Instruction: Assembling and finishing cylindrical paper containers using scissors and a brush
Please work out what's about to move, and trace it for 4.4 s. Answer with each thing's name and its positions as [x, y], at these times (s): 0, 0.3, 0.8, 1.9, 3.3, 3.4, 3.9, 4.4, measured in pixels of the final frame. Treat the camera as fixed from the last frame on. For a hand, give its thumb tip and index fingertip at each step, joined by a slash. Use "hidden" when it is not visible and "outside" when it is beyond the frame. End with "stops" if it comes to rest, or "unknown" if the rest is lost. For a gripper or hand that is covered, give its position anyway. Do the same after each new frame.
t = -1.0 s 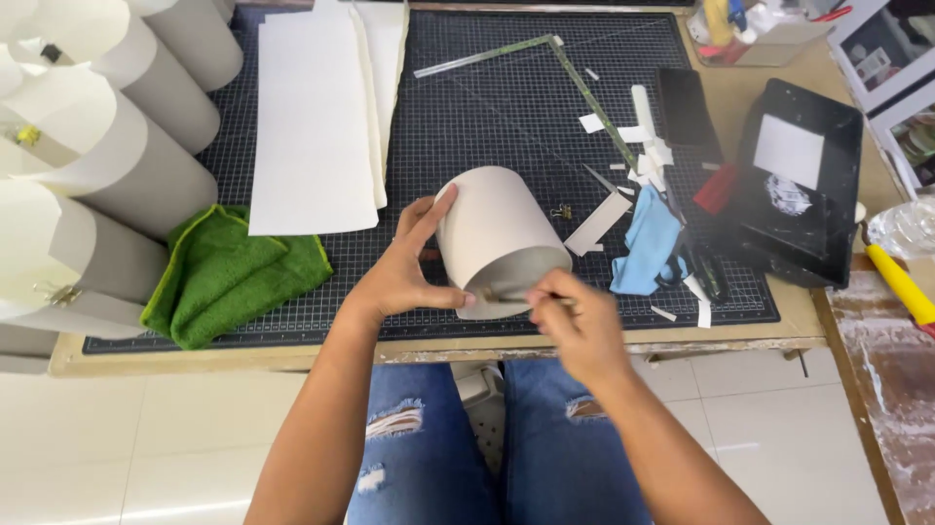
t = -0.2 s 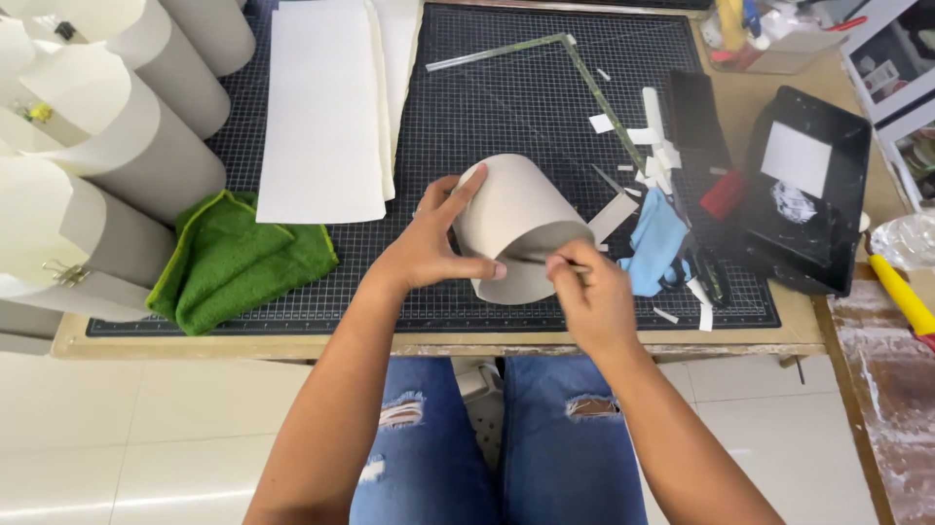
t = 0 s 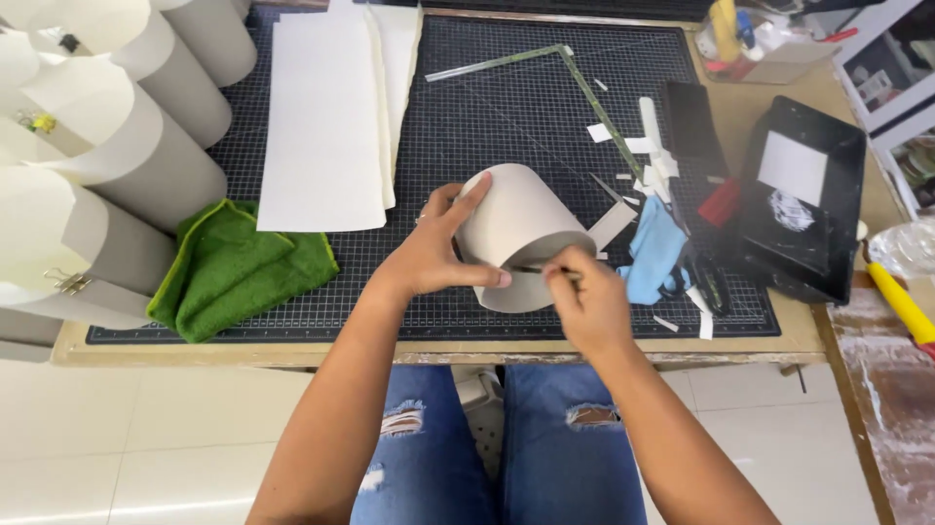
white paper cylinder: [522, 238] [527, 234] [536, 239] stops
thin glue brush: [555, 271] [579, 294] [602, 295] [605, 319] [586, 331] [592, 325] [582, 331] [673, 330]
left hand: [502, 282]/[484, 177] [509, 287]/[495, 178] [517, 288]/[506, 180] [527, 290]/[518, 182] [514, 294]/[503, 185] [514, 293]/[502, 184] [509, 293]/[491, 184] [510, 296]/[489, 186]
right hand: [551, 265]/[548, 272] [571, 295]/[568, 302] [592, 295]/[587, 302] [604, 317]/[603, 327] [599, 329]/[589, 332] [603, 321]/[589, 324] [603, 333]/[583, 332] [710, 342]/[691, 338]

